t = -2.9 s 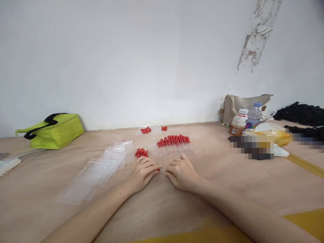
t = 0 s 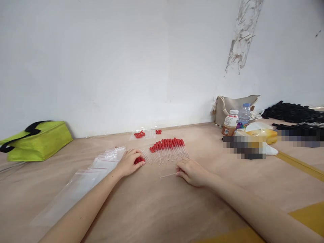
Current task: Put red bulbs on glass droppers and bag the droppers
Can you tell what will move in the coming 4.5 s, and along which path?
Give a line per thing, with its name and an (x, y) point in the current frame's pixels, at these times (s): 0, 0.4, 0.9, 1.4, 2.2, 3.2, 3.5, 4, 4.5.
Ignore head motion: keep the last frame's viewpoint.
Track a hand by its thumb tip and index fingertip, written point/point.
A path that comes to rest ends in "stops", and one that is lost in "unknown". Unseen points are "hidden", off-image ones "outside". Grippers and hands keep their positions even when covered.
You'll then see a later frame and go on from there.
red rubber bulb: (139, 160) (144, 160) (149, 173) (150, 176) (151, 187) (160, 150) (159, 146) hidden hidden
glass dropper tube: (169, 175) (167, 177) (168, 171) (161, 175) (162, 184) (166, 157) (162, 151) hidden hidden
left hand: (144, 162)/(143, 160) (145, 162)/(147, 161) (152, 177)/(150, 171) (154, 179)/(156, 177) (157, 187)/(158, 189) (148, 177)/(147, 170) (148, 181)/(149, 181) (147, 180)/(149, 176) (133, 158)/(132, 155)
right hand: (177, 173)/(180, 173) (172, 179)/(174, 172) (172, 172)/(171, 174) (167, 177)/(165, 181) (166, 182)/(167, 189) (167, 160)/(169, 166) (161, 149)/(163, 153) (156, 150)/(161, 156) (152, 154)/(152, 156)

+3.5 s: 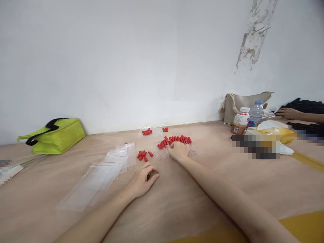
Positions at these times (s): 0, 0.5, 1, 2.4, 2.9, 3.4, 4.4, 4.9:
red rubber bulb: hidden hidden hidden (139, 153) (146, 147) (161, 166) (163, 175) (163, 177)
glass dropper tube: hidden hidden hidden (179, 157) (179, 157) (171, 165) (172, 174) (171, 176)
left hand: (158, 175)/(158, 175) (157, 174)/(159, 171) (143, 154)/(142, 151) (141, 152)/(144, 152) (144, 148)/(145, 146) (163, 168)/(165, 165) (167, 175)/(170, 178) (168, 177)/(169, 179)
right hand: (169, 145)/(171, 150) (164, 147)/(169, 153) (160, 150)/(160, 152) (185, 160)/(189, 165) (184, 161)/(183, 163) (178, 169)/(171, 167) (178, 173)/(177, 178) (175, 175)/(175, 181)

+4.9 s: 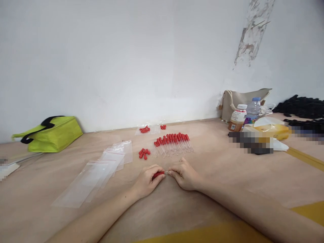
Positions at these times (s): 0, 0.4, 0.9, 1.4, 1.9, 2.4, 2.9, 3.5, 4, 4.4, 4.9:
red rubber bulb: (159, 174) (161, 173) (167, 141) hidden hidden hidden hidden hidden hidden hidden hidden
glass dropper tube: (167, 173) (166, 173) (171, 147) hidden hidden hidden hidden hidden hidden hidden hidden
red rubber bulb: hidden hidden hidden hidden hidden (140, 156) (141, 156) (142, 155) (155, 171) (155, 166) (156, 169)
glass dropper tube: hidden hidden hidden hidden hidden hidden (171, 166) (169, 164) (170, 158) (166, 166) (165, 168)
left hand: (164, 174)/(165, 176) (160, 176)/(164, 173) (154, 168)/(156, 161) (154, 169)/(156, 166) (145, 159)/(143, 152) (146, 158)/(144, 154) (148, 156)/(143, 158) (143, 158)/(142, 158) (158, 174)/(160, 168) (157, 167)/(159, 168) (159, 170)/(162, 171)
right hand: (171, 172)/(171, 178) (170, 173)/(167, 174) (170, 146)/(171, 151) (164, 143)/(167, 147) (158, 149)/(159, 150) (160, 152)/(160, 154) (178, 171)/(180, 174) (174, 167)/(176, 169) (176, 161)/(171, 161) (173, 166)/(170, 167) (171, 168)/(167, 170)

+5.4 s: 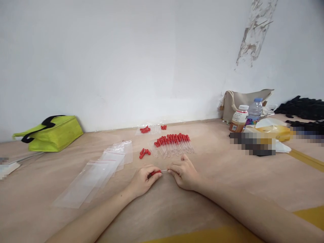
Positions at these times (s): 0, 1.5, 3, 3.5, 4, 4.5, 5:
red rubber bulb: (156, 173) (164, 142) hidden hidden hidden hidden hidden
red rubber bulb: hidden hidden (140, 162) (152, 162) (156, 167) (156, 169) (158, 175)
glass dropper tube: hidden hidden hidden (174, 153) (167, 165) (166, 168) (168, 173)
left hand: (161, 173)/(162, 176) (151, 168)/(153, 166) (142, 162)/(142, 160) (152, 164)/(155, 162) (158, 169)/(160, 169) (159, 171)/(161, 172) (162, 176)/(163, 179)
right hand: (171, 170)/(169, 173) (166, 145)/(168, 151) unknown

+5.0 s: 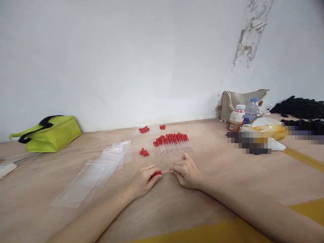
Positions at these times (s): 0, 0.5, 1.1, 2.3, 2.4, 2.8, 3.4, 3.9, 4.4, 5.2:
red rubber bulb: (157, 173) (157, 175) (162, 149) hidden hidden hidden hidden hidden hidden hidden
glass dropper tube: (167, 171) (165, 173) (169, 156) hidden hidden hidden hidden hidden hidden hidden
red rubber bulb: hidden hidden hidden hidden hidden (143, 155) (158, 163) (159, 166) (158, 171) (160, 179)
glass dropper tube: hidden hidden hidden hidden hidden hidden (173, 154) (170, 164) (169, 169) (169, 177)
left hand: (161, 174)/(161, 177) (161, 176)/(162, 178) (148, 161)/(149, 152) (146, 157)/(144, 148) (146, 157)/(145, 149) (146, 157)/(146, 149) (157, 165)/(156, 161) (161, 169)/(164, 169) (162, 171)/(164, 172) (165, 179)/(166, 181)
right hand: (173, 170)/(172, 173) (171, 172)/(172, 176) (171, 156)/(173, 162) (153, 149)/(156, 150) (151, 150)/(154, 149) (150, 150)/(153, 149) (181, 160)/(175, 157) (176, 166)/(174, 167) (176, 169)/(172, 171) (174, 174)/(172, 178)

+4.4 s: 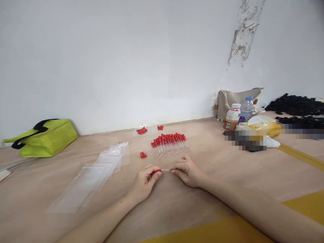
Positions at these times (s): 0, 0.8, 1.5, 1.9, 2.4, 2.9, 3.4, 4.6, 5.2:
red rubber bulb: (156, 172) (158, 180) (163, 141) hidden hidden hidden hidden hidden hidden
glass dropper tube: (167, 170) (167, 177) (166, 146) hidden hidden hidden hidden hidden hidden
red rubber bulb: hidden hidden hidden hidden hidden (140, 155) (140, 155) (157, 164) (158, 171)
glass dropper tube: hidden hidden hidden hidden hidden hidden (175, 150) (166, 164) (166, 169)
left hand: (160, 172)/(162, 173) (163, 180)/(165, 182) (146, 161)/(145, 152) (146, 160)/(146, 154) (144, 157)/(147, 152) (141, 157)/(145, 152) (142, 156)/(143, 153) (157, 167)/(161, 163) (160, 173)/(163, 174)
right hand: (174, 170)/(170, 172) (172, 175)/(170, 179) (165, 147)/(167, 153) (160, 146)/(162, 148) (150, 150)/(152, 150) (149, 149)/(151, 150) (180, 155)/(175, 150) (173, 166)/(170, 167) (172, 169)/(172, 172)

